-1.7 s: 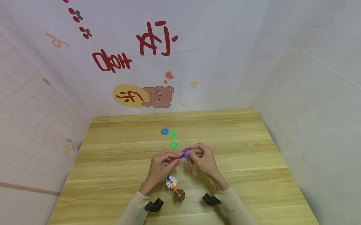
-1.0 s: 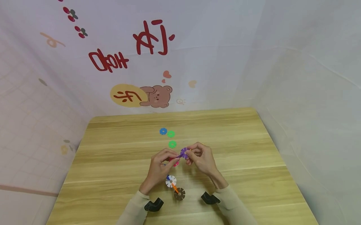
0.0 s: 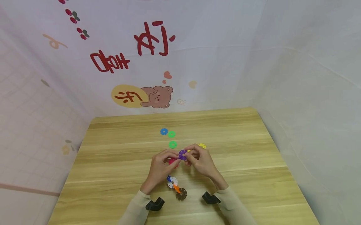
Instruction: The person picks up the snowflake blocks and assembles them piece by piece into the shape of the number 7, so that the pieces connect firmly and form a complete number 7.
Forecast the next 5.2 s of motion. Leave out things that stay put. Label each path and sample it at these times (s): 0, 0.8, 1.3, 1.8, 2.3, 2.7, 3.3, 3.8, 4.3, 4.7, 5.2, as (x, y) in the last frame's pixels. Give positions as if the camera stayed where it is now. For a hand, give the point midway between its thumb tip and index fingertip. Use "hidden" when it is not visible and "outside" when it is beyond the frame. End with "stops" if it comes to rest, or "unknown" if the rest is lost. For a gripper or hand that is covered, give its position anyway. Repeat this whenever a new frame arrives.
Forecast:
multicolored snowflake block assembly: (170, 179) (156, 182) (149, 183) (148, 182) (149, 182) (152, 183) (155, 181) (161, 181) (165, 180) stops
purple snowflake block: (183, 155) (170, 156) (162, 156) (161, 156) (161, 155) (164, 156) (168, 154) (176, 156) (181, 155) stops
green snowflake block: (171, 134) (171, 134) (171, 134) (171, 134) (171, 134) (174, 136) (183, 141) (188, 148) (191, 151) (190, 153) (188, 154)
left hand: (180, 161) (166, 161) (158, 162) (157, 162) (158, 162) (161, 162) (165, 161) (173, 161) (177, 160) stops
right hand: (184, 155) (181, 150) (176, 141) (172, 135) (171, 134) (174, 136) (184, 141) (190, 149) (193, 152) (191, 154) (190, 155)

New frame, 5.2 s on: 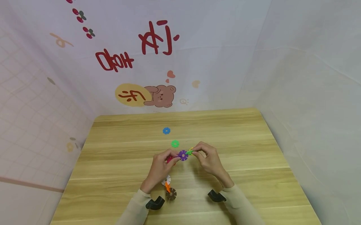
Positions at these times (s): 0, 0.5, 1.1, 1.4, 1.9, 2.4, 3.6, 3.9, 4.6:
multicolored snowflake block assembly: (167, 179) (168, 181) (169, 182) (167, 184) (165, 184) (161, 184) (149, 183) stops
purple snowflake block: (183, 155) (183, 156) (183, 157) (182, 160) (179, 161) (172, 160) (160, 160) (160, 159) (158, 159)
green snowflake block: (190, 153) (188, 153) (187, 155) (185, 156) (183, 156) (176, 155) (164, 153) (163, 152) (161, 152)
left hand: (179, 160) (180, 160) (183, 158) (183, 160) (181, 160) (174, 159) (162, 158) (160, 157) (158, 157)
right hand: (191, 154) (190, 155) (189, 156) (187, 157) (184, 158) (185, 151) (175, 143) stops

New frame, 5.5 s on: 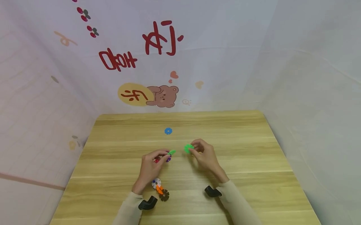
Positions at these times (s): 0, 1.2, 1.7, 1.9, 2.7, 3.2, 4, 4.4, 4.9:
multicolored snowflake block assembly: (156, 182) (162, 185) (163, 185) (164, 184) (164, 186) (166, 186) (163, 186) (159, 186) (156, 186)
purple snowflake block: (168, 159) (178, 163) (178, 163) (179, 162) (179, 163) (181, 162) (174, 161) (169, 160) (166, 160)
green snowflake block: (171, 153) (181, 158) (182, 157) (183, 157) (183, 157) (185, 157) (182, 158) (177, 157) (175, 157)
green snowflake block: (188, 149) (189, 157) (188, 155) (190, 154) (188, 155) (189, 155) (187, 156) (182, 155) (180, 155)
left hand: (169, 157) (179, 162) (179, 162) (180, 161) (181, 162) (183, 161) (185, 161) (180, 160) (177, 160)
right hand: (190, 149) (189, 155) (190, 154) (191, 153) (189, 154) (191, 153) (188, 154) (199, 148) (206, 148)

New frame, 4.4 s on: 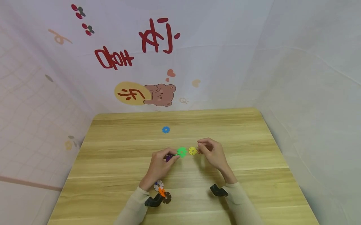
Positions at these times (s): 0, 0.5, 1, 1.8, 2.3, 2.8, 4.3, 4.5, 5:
yellow snowflake block: (203, 144) (203, 144) (202, 146) (202, 147) (203, 146) (197, 147) (188, 152) stops
right hand: (198, 145) (205, 145) (202, 147) (203, 148) (205, 146) (199, 149) (190, 155) stops

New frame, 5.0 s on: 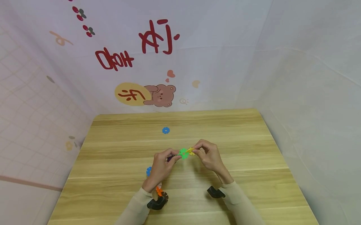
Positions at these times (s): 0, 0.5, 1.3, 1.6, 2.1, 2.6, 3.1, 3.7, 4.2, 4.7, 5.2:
multicolored snowflake block assembly: (159, 185) (161, 185) (158, 188) (158, 189) (155, 190) (153, 190) (152, 191) (153, 190) (153, 190) (154, 189) (157, 189)
green snowflake block: hidden hidden (175, 160) (174, 160) (170, 158) (168, 156) (168, 157) (168, 156) (169, 156) (170, 156) hidden
green snowflake block: (184, 154) (185, 153) (180, 157) (180, 158) (177, 159) (173, 158) (173, 158) (174, 158) (175, 157) (176, 158) (180, 158)
yellow snowflake block: (190, 150) (191, 150) (186, 154) (185, 154) (182, 153) (179, 152) (178, 152) (179, 152) (179, 152) (181, 152) (185, 152)
yellow snowflake block: (192, 153) (192, 153) (192, 153) (192, 153) (192, 153) (192, 153) (193, 150) (195, 149) (196, 149) (198, 146) (196, 148)
right hand: (193, 153) (193, 153) (188, 156) (187, 157) (195, 148) (196, 149) (192, 151) (194, 151) (195, 150) stops

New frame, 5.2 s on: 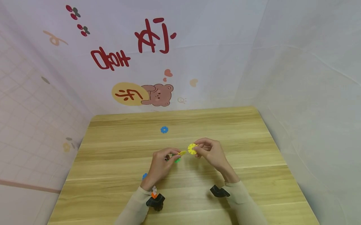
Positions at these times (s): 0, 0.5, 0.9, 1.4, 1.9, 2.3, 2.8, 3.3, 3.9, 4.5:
multicolored snowflake block assembly: (154, 189) (155, 188) (155, 189) (154, 188) (149, 175) (150, 173) (150, 173) (149, 174) (142, 174) (132, 175)
green snowflake block: hidden hidden hidden hidden hidden hidden (173, 159) (172, 159) (164, 158) (152, 158)
green snowflake block: (177, 159) (178, 159) (179, 160) (179, 160) (180, 160) (180, 161) (177, 157) (176, 157) (168, 156) (156, 156)
yellow snowflake block: (182, 153) (183, 154) (183, 154) (183, 155) (184, 154) (184, 155) (184, 154) (183, 155) (175, 153) (164, 152)
yellow snowflake block: (192, 149) (191, 151) (190, 151) (190, 152) (190, 151) (190, 153) (189, 153) (188, 153) (180, 150) (168, 149)
left hand: (180, 157) (181, 158) (182, 158) (182, 159) (183, 158) (183, 159) (186, 157) (186, 157) (177, 155) (166, 154)
right hand: (194, 148) (192, 150) (191, 151) (191, 151) (191, 151) (191, 151) (190, 151) (188, 152) (188, 146) (180, 139)

